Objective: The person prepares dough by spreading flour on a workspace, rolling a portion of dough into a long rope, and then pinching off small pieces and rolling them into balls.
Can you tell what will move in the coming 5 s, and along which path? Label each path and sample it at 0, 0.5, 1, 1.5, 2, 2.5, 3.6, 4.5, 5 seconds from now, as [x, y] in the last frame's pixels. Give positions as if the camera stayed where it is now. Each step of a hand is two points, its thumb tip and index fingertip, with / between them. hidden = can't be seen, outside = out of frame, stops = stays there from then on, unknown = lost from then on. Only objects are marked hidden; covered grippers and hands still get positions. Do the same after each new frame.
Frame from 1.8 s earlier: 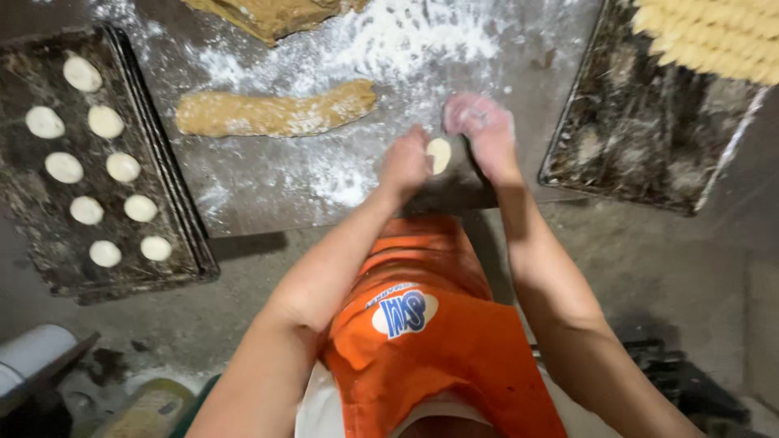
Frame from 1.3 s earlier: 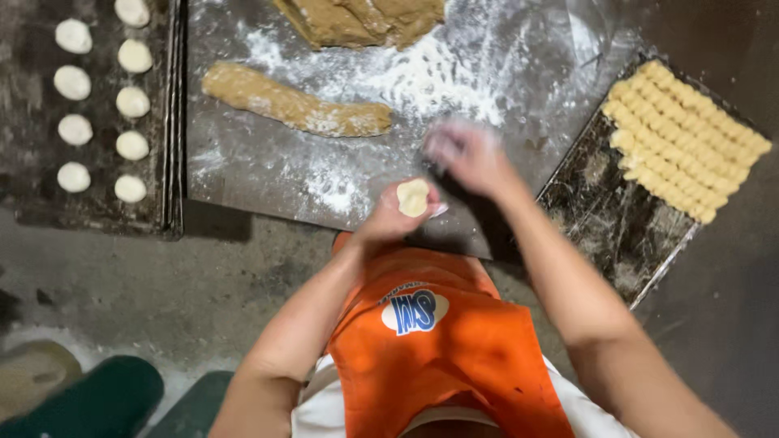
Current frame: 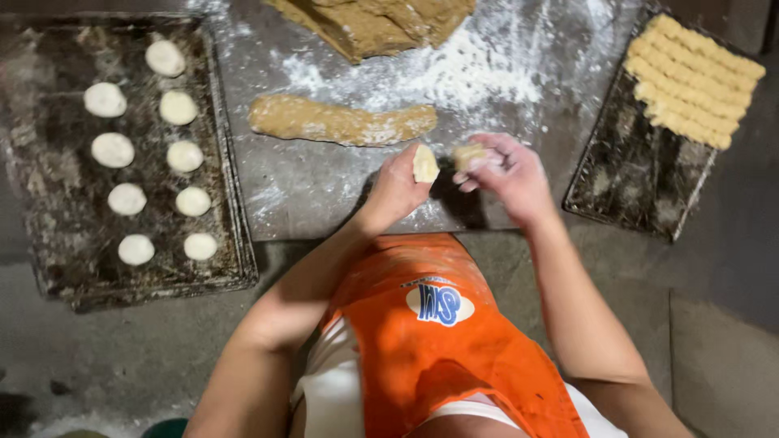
small pale dough piece: [425, 164] [464, 168] [459, 157] [408, 179] [431, 192] hidden hidden hidden hidden
small brown filling lump: [469, 156] [492, 157] [517, 159] hidden hidden hidden hidden hidden hidden
left hand: [431, 172]/[429, 158] [511, 186]/[508, 161] [538, 173]/[522, 145] [464, 167]/[469, 177] [445, 181]/[450, 175] [417, 215]/[422, 197] [263, 225]/[265, 209] [643, 265]/[643, 250] [519, 201]/[523, 183]
right hand: [475, 163]/[472, 143] [521, 184]/[514, 158] [575, 147]/[560, 139] [531, 159]/[525, 143] [460, 193]/[454, 179] [459, 136]/[466, 109] [244, 133]/[232, 139] [711, 142]/[712, 136] [597, 184]/[611, 157]

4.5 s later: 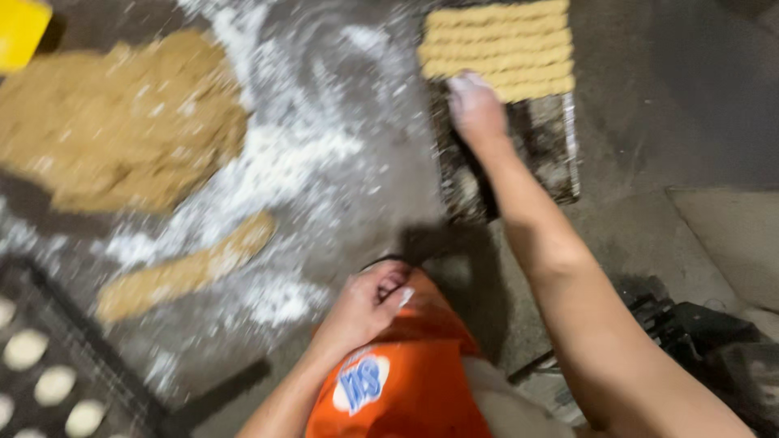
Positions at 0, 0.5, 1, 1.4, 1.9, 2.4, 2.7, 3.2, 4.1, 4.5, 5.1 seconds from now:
small pale dough piece: hidden [298, 259] [313, 260] [325, 260] [340, 261] [351, 271] [350, 263] [243, 383] [156, 406] [170, 344] [176, 338]
small brown filling lump: hidden hidden hidden hidden hidden hidden hidden hidden hidden [164, 329] [149, 368]
left hand: [404, 290]/[404, 271] [319, 262]/[314, 243] [332, 272]/[318, 245] [287, 312]/[288, 299] [302, 304]/[300, 290] [342, 275]/[342, 269] [347, 268]/[338, 252] [224, 397]/[207, 386] [130, 429]/[118, 430] [163, 366]/[150, 357] [190, 350]/[171, 339]
right hand: [452, 97]/[451, 90] [332, 236]/[332, 201] [297, 221]/[323, 161] [303, 232]/[314, 191] [289, 268]/[283, 232] [358, 274]/[353, 259] [356, 272]/[342, 251] [199, 220]/[181, 209] [177, 270]/[165, 264] [167, 331]/[164, 305] [158, 373]/[94, 365]

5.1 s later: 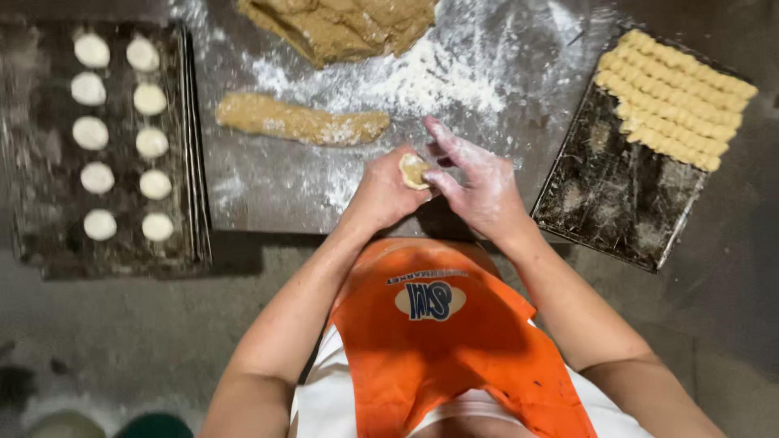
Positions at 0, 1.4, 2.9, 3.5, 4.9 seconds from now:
small pale dough piece: [414, 172] [406, 185] [51, 213] stops
left hand: [437, 185]/[425, 167] [406, 183]/[407, 179] [236, 268]/[235, 261] [389, 182]/[411, 150] [471, 180]/[470, 154]
right hand: [431, 180]/[421, 136] [416, 194]/[414, 184] [165, 243]/[137, 248] [493, 178]/[493, 161] [509, 102]/[557, 65]

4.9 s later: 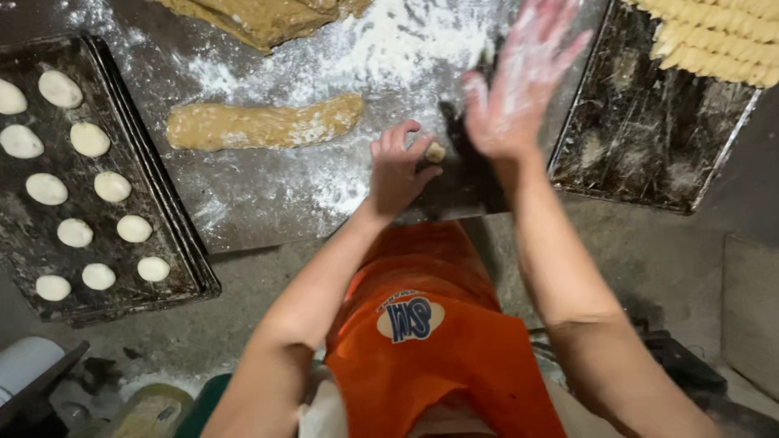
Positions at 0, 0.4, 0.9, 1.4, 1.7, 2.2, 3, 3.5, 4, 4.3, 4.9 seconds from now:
small pale dough piece: [433, 152] [431, 150] [427, 148] [421, 156] [406, 181] [316, 229] [295, 177] [355, 172] [321, 204] [298, 222] [363, 160]
small brown filling lump: hidden hidden hidden hidden hidden hidden [382, 104] [363, 175] [321, 204] [296, 223] hidden
left hand: [436, 168]/[430, 138] [355, 195]/[351, 179] [366, 200]/[365, 184] [410, 156]/[407, 151] [400, 179]/[389, 161] [318, 239]/[317, 209] [308, 181]/[296, 169] [375, 180]/[368, 163] [342, 206]/[325, 202] [318, 218]/[298, 209] [394, 156]/[375, 138]
right hand: [464, 69]/[518, 10] [385, 104]/[395, 57] [373, 144]/[365, 111] [432, 147]/[419, 130] [416, 173]/[409, 155] [339, 89]/[325, 69] [382, 113]/[378, 91] [368, 182]/[358, 165] [321, 147]/[317, 125] [288, 112]/[284, 102] [371, 169]/[346, 132]

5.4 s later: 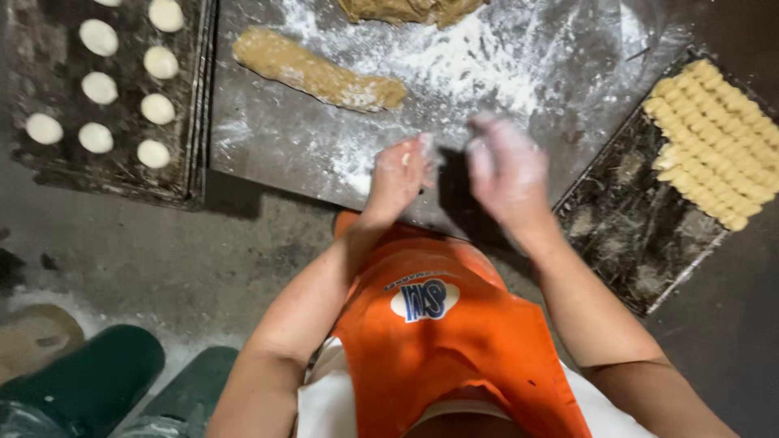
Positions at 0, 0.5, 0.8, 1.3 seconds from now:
small pale dough piece: [405, 159] [424, 170] [415, 167] [421, 145]
left hand: [422, 150]/[430, 154] [418, 173]/[423, 167] [389, 170]/[399, 150] [369, 191]/[375, 173]
right hand: [471, 150]/[469, 132] [425, 177]/[426, 166] [442, 159]/[432, 144] [423, 145]/[429, 121]

